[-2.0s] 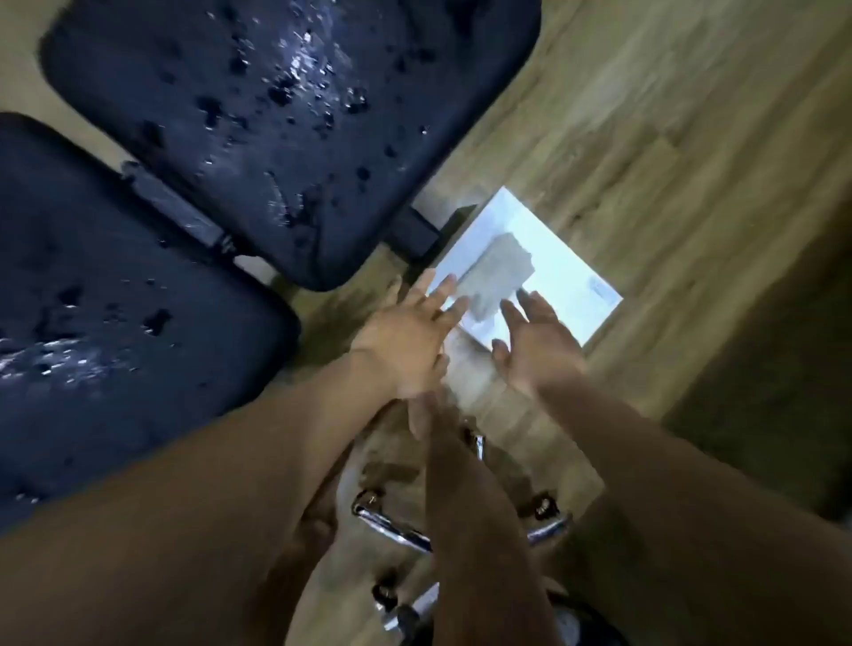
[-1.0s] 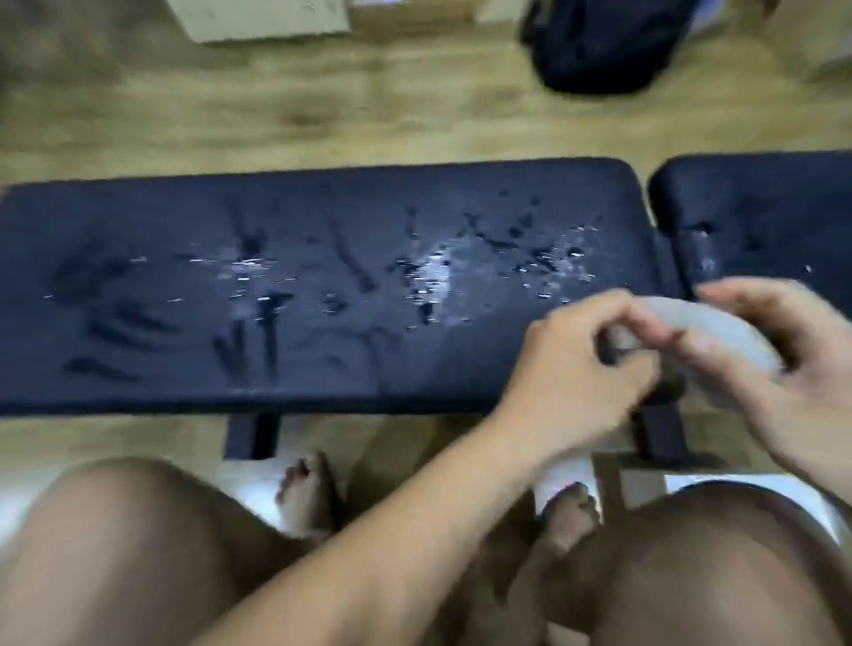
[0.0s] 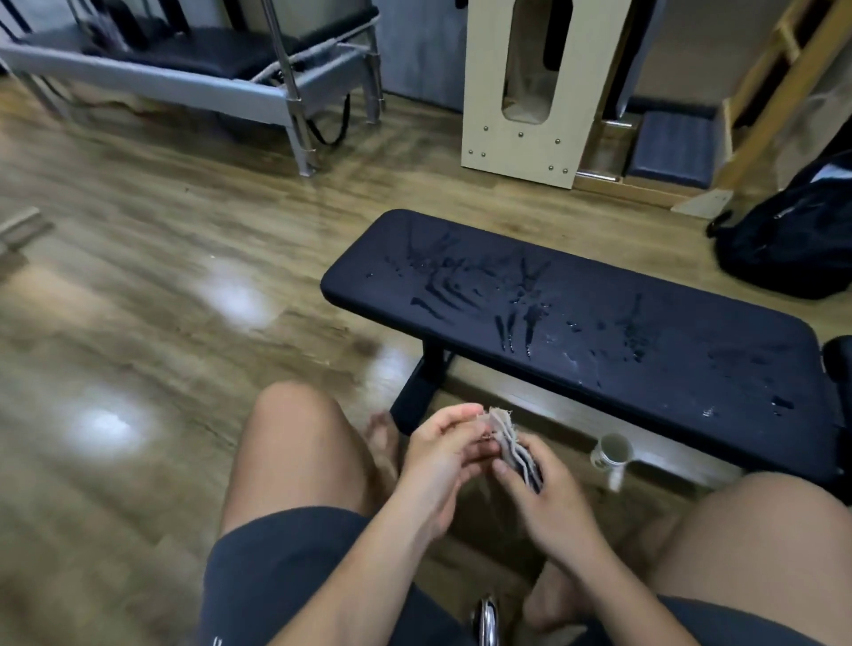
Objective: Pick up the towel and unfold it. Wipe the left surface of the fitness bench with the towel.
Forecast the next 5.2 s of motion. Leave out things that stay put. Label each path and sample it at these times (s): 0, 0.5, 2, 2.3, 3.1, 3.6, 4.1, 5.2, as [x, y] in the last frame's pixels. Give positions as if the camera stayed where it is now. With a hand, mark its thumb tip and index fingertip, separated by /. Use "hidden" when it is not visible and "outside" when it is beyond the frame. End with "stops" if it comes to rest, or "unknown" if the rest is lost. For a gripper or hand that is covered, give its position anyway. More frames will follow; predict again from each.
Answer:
small light grey towel: [513, 448] [473, 382] [320, 244] [332, 238] [382, 203] [373, 240] [366, 240] [375, 248]
left hand: [484, 428]/[484, 412] [460, 383]/[454, 367] [315, 244]/[317, 258] [323, 235]/[326, 253] [377, 214]/[374, 227] [365, 248]/[373, 230] [362, 254]/[373, 238] [372, 244]/[383, 234]
right hand: [490, 471]/[494, 441] [470, 403]/[462, 397] [357, 304]/[375, 313] [357, 309]/[379, 311] [355, 301]/[377, 315] stops

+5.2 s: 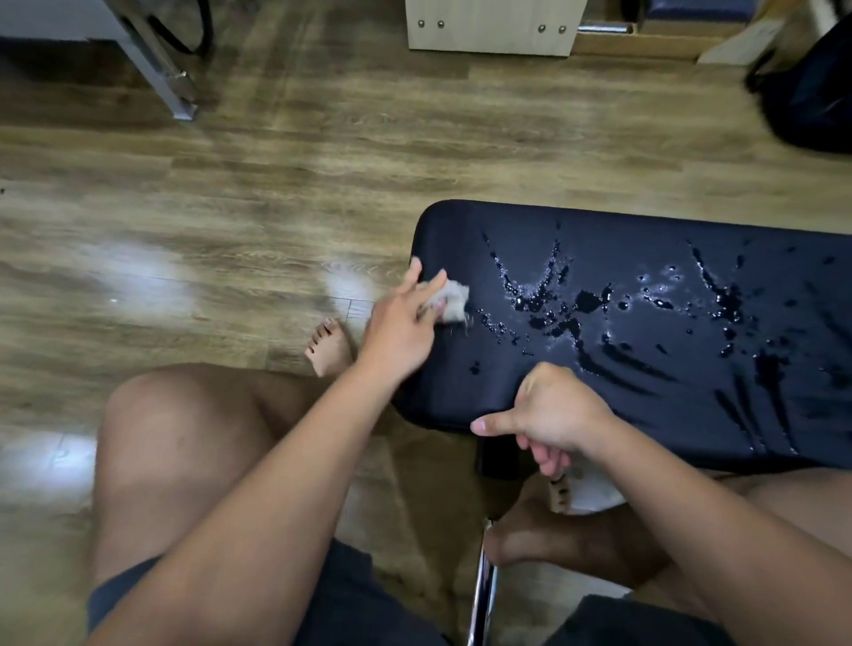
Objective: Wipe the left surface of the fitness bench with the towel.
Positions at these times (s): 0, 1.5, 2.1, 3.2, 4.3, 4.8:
small light grey towel: [446, 301] [425, 344] [419, 377] [517, 418] [429, 404] [648, 440]
left hand: [438, 296]/[444, 268] [418, 360]/[428, 325] [416, 393]/[418, 358] [389, 440]/[391, 384] [383, 398]/[392, 380] [368, 380]/[401, 374]
right hand: [474, 430]/[525, 445] [475, 429]/[523, 447] [482, 431]/[500, 462] [534, 453]/[518, 404] [458, 441]/[440, 413] [656, 468]/[651, 432]

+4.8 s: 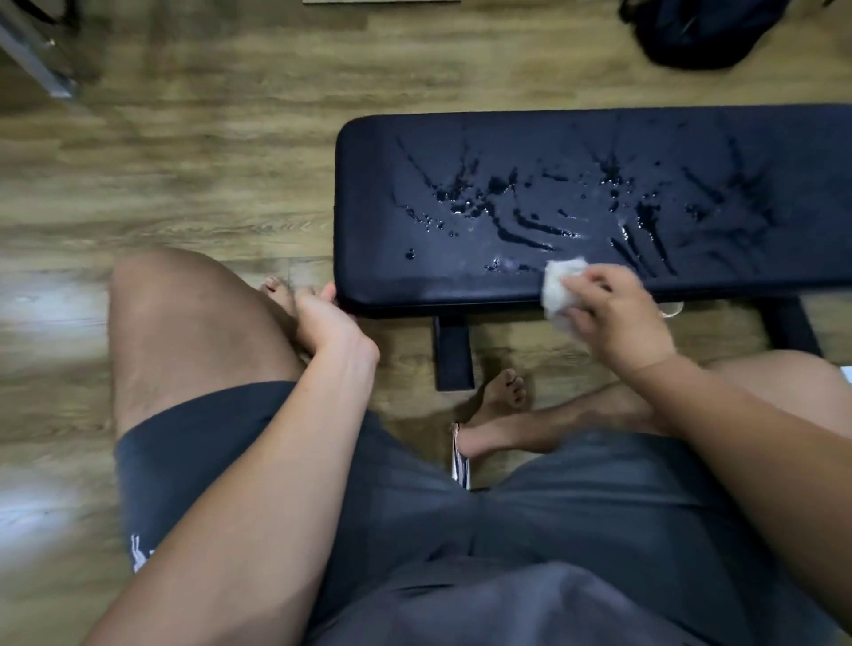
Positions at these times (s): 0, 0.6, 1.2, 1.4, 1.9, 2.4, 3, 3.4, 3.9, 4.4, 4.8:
small light grey towel: [563, 290] [589, 290] [446, 295] [343, 294] [536, 293] [388, 300] [313, 258] [524, 292] [325, 278] [409, 295] [356, 265]
left hand: [313, 279]/[344, 271] [310, 304]/[339, 285] [305, 305]/[340, 292] [295, 302]/[335, 289] [377, 308]/[346, 281] [374, 330]/[356, 272] [371, 327]/[318, 270] [404, 320]/[396, 274] [323, 288]/[304, 261] [377, 278]/[351, 273] [397, 302]/[373, 255]
right hand: [572, 312]/[565, 283] [602, 308]/[585, 274] [468, 317]/[450, 295] [363, 306]/[353, 291] [534, 310]/[535, 278] [397, 314]/[399, 295] [315, 266]/[330, 275] [518, 280]/[525, 255] [329, 282]/[330, 274] [432, 289]/[447, 286] [380, 271]/[396, 275]

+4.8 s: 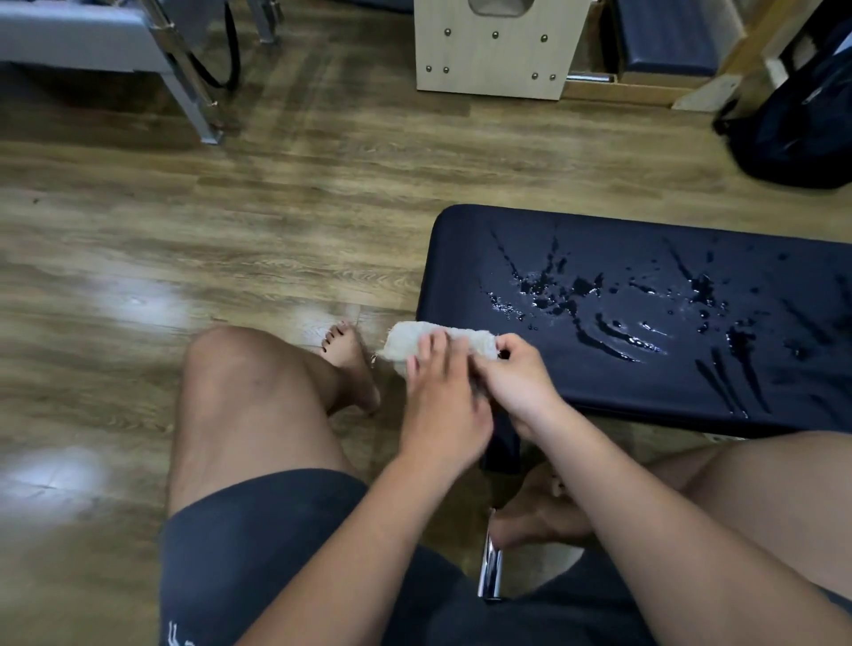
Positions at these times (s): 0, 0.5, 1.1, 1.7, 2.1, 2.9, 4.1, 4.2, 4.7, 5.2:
small light grey towel: [438, 342] [438, 331] [434, 306] [441, 248] [431, 319] [489, 194] [613, 214] [641, 218] [504, 216] [464, 321]
left hand: [471, 386]/[455, 335] [469, 340]/[454, 299] [445, 335]/[457, 291] [438, 274]/[429, 244] [453, 339]/[441, 292] [499, 201]/[491, 206] [621, 209]/[600, 228] [640, 212]/[620, 230] [496, 217]/[489, 225] [475, 354]/[507, 323]
right hand: [459, 352]/[473, 358] [505, 367]/[517, 360] [504, 370]/[513, 370] [503, 368]/[515, 374] [506, 364]/[521, 373] [502, 378]/[510, 373] [503, 385]/[509, 374] [501, 388]/[506, 375] [503, 381]/[510, 371] [513, 386]/[518, 379]

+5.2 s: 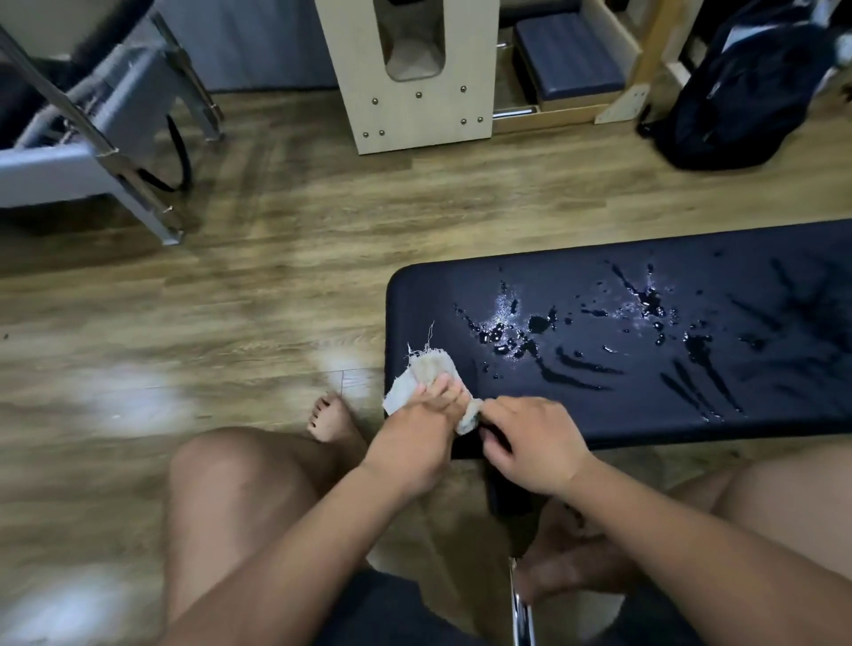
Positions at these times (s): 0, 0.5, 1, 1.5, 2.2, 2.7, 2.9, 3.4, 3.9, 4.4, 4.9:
small light grey towel: [429, 384] [473, 432] [467, 453] [482, 461] [480, 445] [494, 411] [493, 391] [622, 373] [548, 381] [452, 414] [451, 315]
left hand: [446, 415]/[470, 376] [440, 404]/[462, 403] [426, 439]/[435, 430] [444, 458]/[439, 415] [453, 450]/[442, 434] [484, 464]/[475, 460] [432, 436]/[433, 420] [436, 418]/[445, 370] [427, 413]/[427, 372] [416, 374]/[404, 351] [423, 380]/[408, 361]
right hand: [489, 439]/[492, 430] [523, 431]/[517, 422] [506, 459]/[501, 450] [520, 432]/[525, 406] [521, 419]/[536, 414] [498, 411]/[499, 384] [483, 460]/[474, 409] [595, 436]/[595, 402] [591, 424]/[563, 391] [482, 459]/[460, 436] [483, 322]/[470, 323]

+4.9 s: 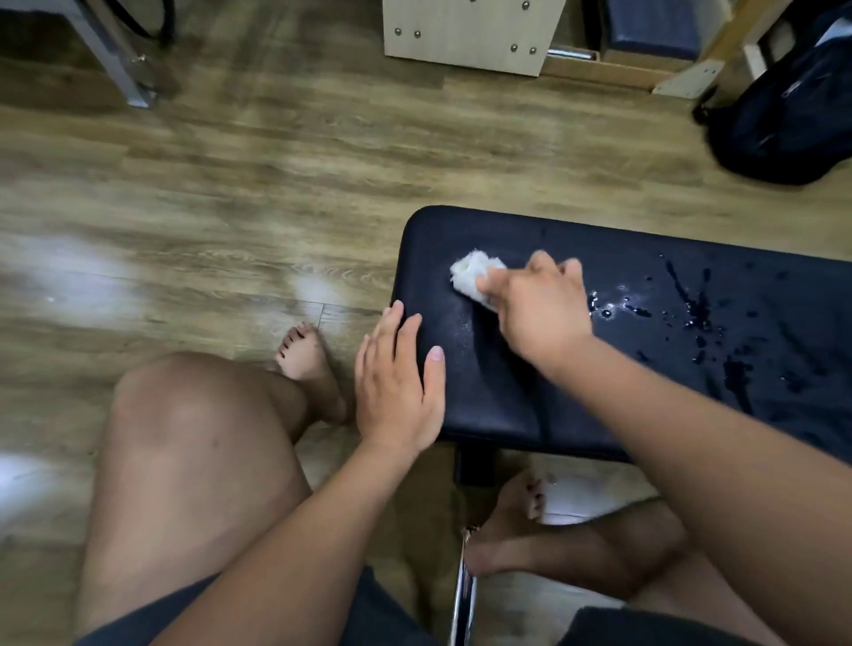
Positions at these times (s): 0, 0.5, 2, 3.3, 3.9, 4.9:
small light grey towel: [477, 277] [498, 201] [449, 196] [502, 225] [477, 219] [427, 396]
left hand: [433, 349]/[415, 320] [441, 359]/[419, 326] [435, 330]/[403, 296] [419, 402]/[409, 340] [421, 400]/[413, 338] [414, 336]/[386, 302]
right hand: [513, 294]/[496, 290] [515, 231]/[499, 232] [468, 207]/[453, 196] [506, 249]/[495, 224] [498, 239]/[476, 219] [440, 424]/[422, 392]

